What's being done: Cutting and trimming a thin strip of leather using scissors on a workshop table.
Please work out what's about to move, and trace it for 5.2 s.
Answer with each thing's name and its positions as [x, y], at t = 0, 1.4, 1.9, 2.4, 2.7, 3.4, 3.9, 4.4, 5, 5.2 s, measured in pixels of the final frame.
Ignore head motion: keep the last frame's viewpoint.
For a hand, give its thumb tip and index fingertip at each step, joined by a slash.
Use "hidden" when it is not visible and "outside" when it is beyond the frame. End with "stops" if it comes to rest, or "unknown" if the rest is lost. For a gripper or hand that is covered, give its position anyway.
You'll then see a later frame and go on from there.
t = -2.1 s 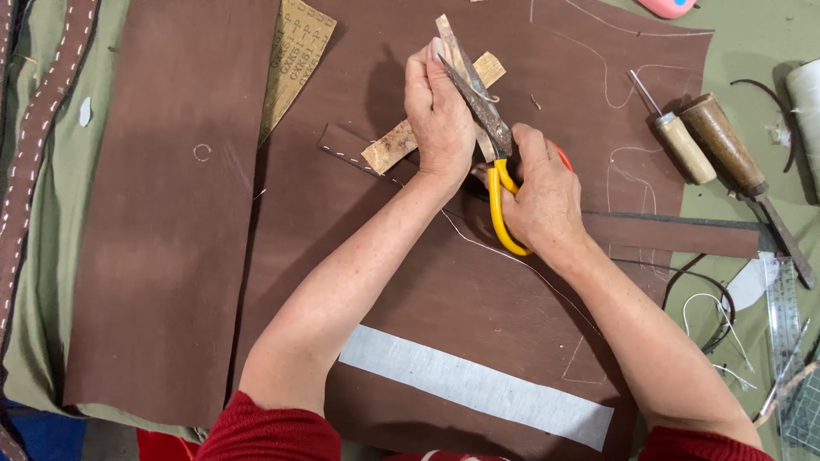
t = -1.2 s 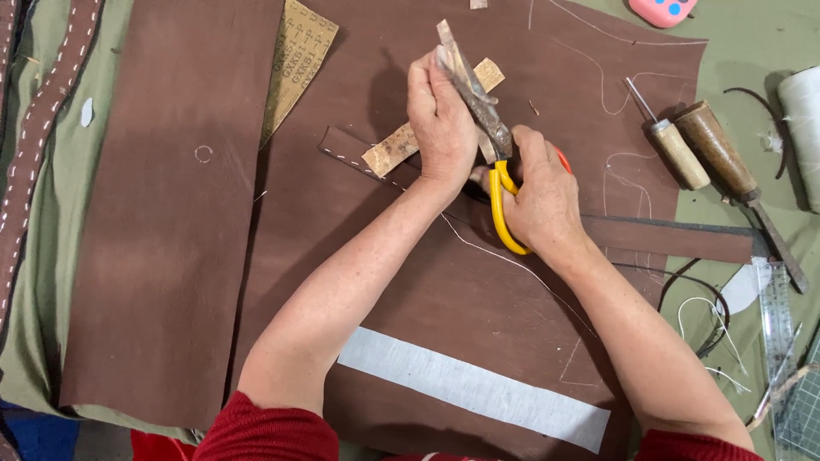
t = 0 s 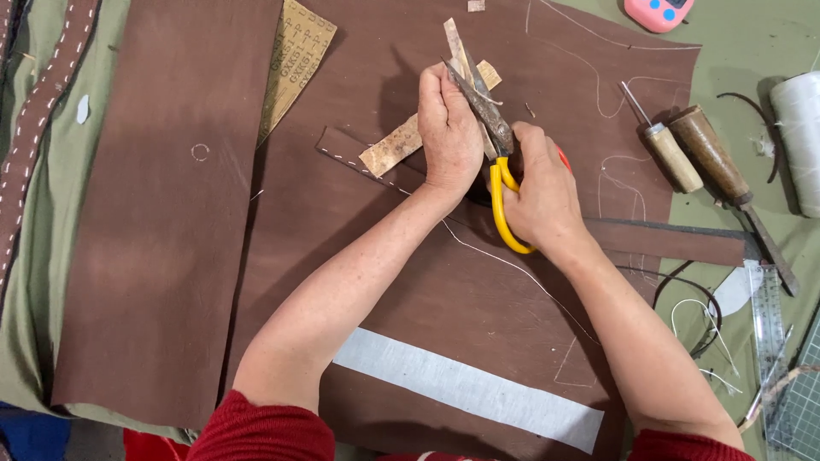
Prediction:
thin tan leather strip: [471, 87] [469, 85] [467, 82] [479, 88] [478, 88] [464, 102] stops
left hand: [446, 74]/[463, 82] [442, 76]/[456, 87] [444, 72]/[459, 77] [452, 79]/[469, 85] [453, 77]/[471, 84] [433, 41]/[443, 27] [432, 42]/[444, 28] [429, 45]/[440, 34] stops
right hand: [503, 179]/[512, 134] [486, 178]/[508, 134] [482, 178]/[507, 135] [504, 183]/[514, 132] [506, 181]/[511, 139] [500, 182]/[502, 143] [487, 173]/[502, 141] [474, 176]/[502, 142] [478, 176]/[501, 143] [487, 178]/[503, 142]

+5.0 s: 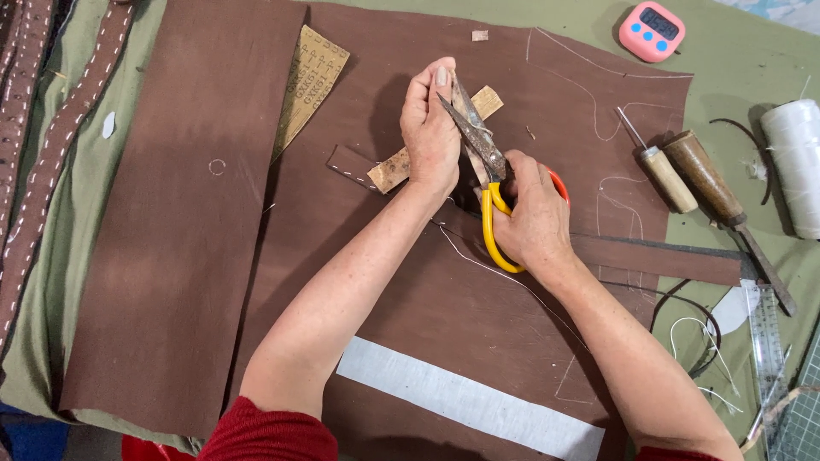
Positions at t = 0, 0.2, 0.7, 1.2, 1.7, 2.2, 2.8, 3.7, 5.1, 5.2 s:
scissors with yellow and red handles: [495, 169] [495, 168] [497, 169] [496, 167] [557, 127] [574, 116] [597, 115] [633, 118] [527, 151] [518, 155]
thin tan leather strip: [465, 127] [466, 126] [467, 127] [463, 128] [493, 145] [462, 123] [463, 128] [535, 82] [470, 68] [469, 64]
left hand: [439, 72]/[450, 62] [440, 71]/[450, 63] [440, 77]/[448, 65] [440, 78]/[448, 67] [467, 85]/[474, 74] [427, 66]/[432, 56] [438, 71]/[434, 51] [496, 85]/[495, 73] [472, 78]/[472, 76] [470, 74]/[469, 73]
right hand: [482, 194]/[504, 162] [490, 196]/[505, 162] [499, 199]/[505, 165] [484, 194]/[505, 165] [529, 144]/[540, 125] [559, 132]/[546, 119] [582, 124]/[567, 120] [583, 126]/[596, 122] [489, 182]/[531, 138] [481, 187]/[526, 143]

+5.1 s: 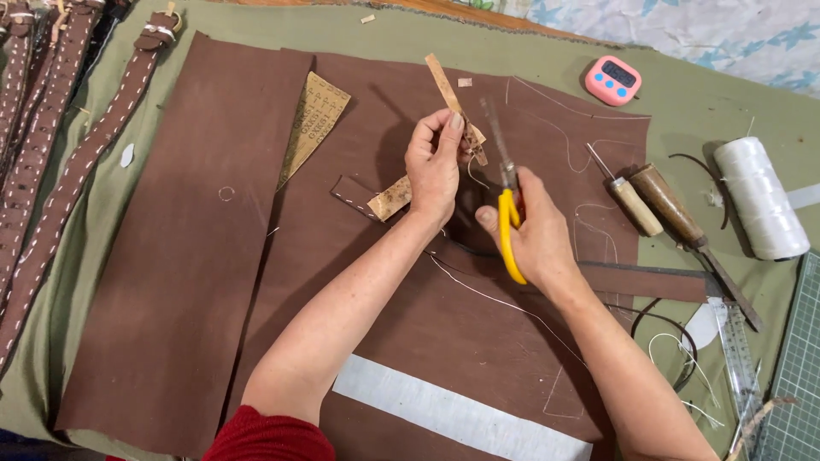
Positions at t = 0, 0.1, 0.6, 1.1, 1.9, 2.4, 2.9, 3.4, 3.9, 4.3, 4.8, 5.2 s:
scissors with yellow and red handles: [509, 181] [501, 184] [499, 184] [496, 187] stops
thin tan leather strip: [456, 109] [455, 106] [461, 106] [455, 103] [439, 101] [437, 102] [436, 101] [439, 101] [436, 102] [437, 101] [446, 107] [449, 105]
left hand: [458, 118]/[458, 115] [456, 114]/[456, 113] [462, 116]/[462, 113] [452, 111]/[454, 107] [436, 107]/[437, 104] [433, 106]/[433, 103] [430, 106]/[431, 103] [434, 105]/[434, 103] [437, 109]/[436, 106] [433, 108]/[434, 105] [445, 113]/[443, 109] [447, 115]/[450, 111]
right hand: [475, 208]/[512, 170] [469, 211]/[508, 173] [468, 215]/[505, 170] [464, 219]/[502, 171] [461, 223]/[498, 176] stops

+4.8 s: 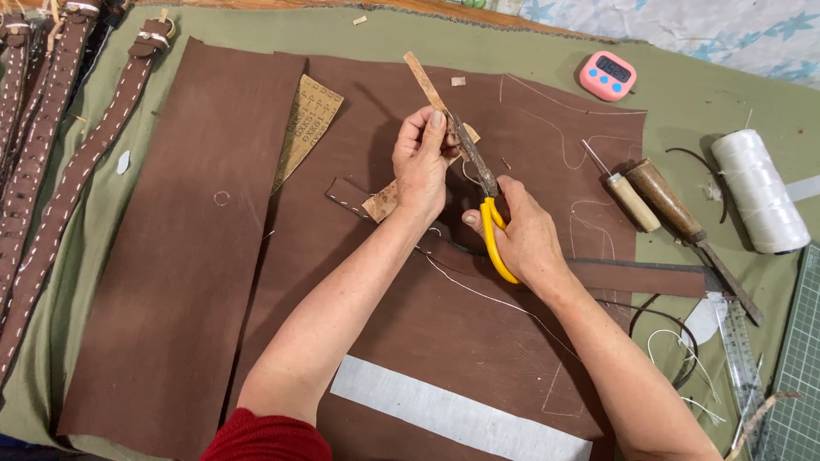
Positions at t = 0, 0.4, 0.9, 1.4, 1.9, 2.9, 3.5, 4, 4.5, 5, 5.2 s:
scissors with yellow and red handles: [489, 188] [488, 189] [490, 186] [489, 188] [490, 187] [492, 185] [503, 179] [493, 186] [493, 185] [495, 183] [503, 177]
thin tan leather strip: [439, 106] [443, 105] [446, 107] [447, 107] [450, 110] [454, 112] [456, 115] [454, 114] [453, 114] [463, 119] [463, 119]
left hand: [438, 113]/[437, 109] [440, 114]/[443, 110] [444, 116]/[447, 113] [445, 118]/[449, 115] [450, 119]/[454, 118] [454, 120]/[458, 120] [459, 122]/[462, 122] [452, 124]/[456, 123] [452, 122]/[455, 122] [465, 127]/[467, 128] [462, 124]/[465, 124]
right hand: [463, 216]/[494, 182] [460, 222]/[496, 179] [462, 218]/[498, 179] [459, 221]/[496, 179] [466, 210]/[496, 181] [464, 216]/[500, 176] [470, 206]/[509, 170] [465, 215]/[500, 177] [468, 210]/[499, 179] [471, 205]/[501, 179] [473, 204]/[507, 171]

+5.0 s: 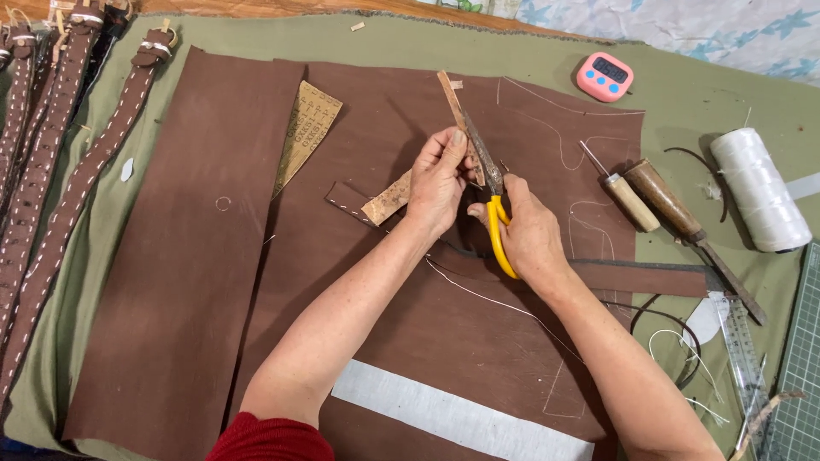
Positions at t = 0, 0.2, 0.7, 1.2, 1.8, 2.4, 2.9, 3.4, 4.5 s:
scissors with yellow and red handles: [495, 187] [503, 181] [488, 192] [490, 192] [494, 188] [493, 188] [528, 165] [514, 175] [513, 183]
thin tan leather strip: [461, 124] [462, 124] [439, 112] [440, 113] [454, 122] [454, 119] [460, 119] [447, 115] [453, 103]
left hand: [463, 132]/[466, 132] [461, 129]/[463, 129] [435, 122]/[439, 119] [441, 121]/[443, 121] [458, 128]/[461, 128] [457, 127]/[459, 126] [466, 132]/[461, 123] [458, 131]/[454, 123] [463, 131]/[459, 118]
right hand: [470, 210]/[500, 183] [472, 209]/[507, 175] [461, 224]/[496, 181] [470, 217]/[495, 189] [470, 210]/[496, 184] [470, 212]/[495, 183] [504, 182]/[523, 162] [488, 197]/[515, 169] [475, 214]/[521, 167]

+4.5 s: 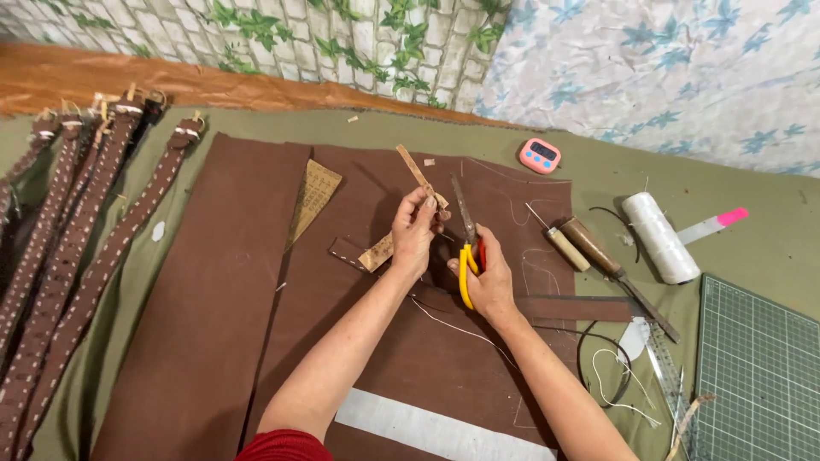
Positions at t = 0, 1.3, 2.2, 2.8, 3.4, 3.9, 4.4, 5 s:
scissors with yellow and red handles: [470, 237] [463, 295] [469, 295] [470, 295] [471, 298] [473, 287] stops
thin tan leather strip: [423, 181] [418, 216] [426, 214] [431, 213] [438, 215] [442, 209] [451, 208] [455, 214]
left hand: [431, 200]/[428, 191] [430, 242]/[421, 222] [437, 239]/[429, 221] [441, 241]/[435, 224] [444, 243]/[439, 226] [450, 239]/[445, 225] [454, 235]/[449, 220] [453, 237]/[453, 231]
right hand: [444, 261]/[476, 225] [439, 325]/[466, 282] [441, 325]/[473, 278] [446, 314]/[473, 285] [449, 314]/[473, 287] [447, 302]/[474, 275] [455, 298]/[474, 278] [449, 297]/[477, 274]

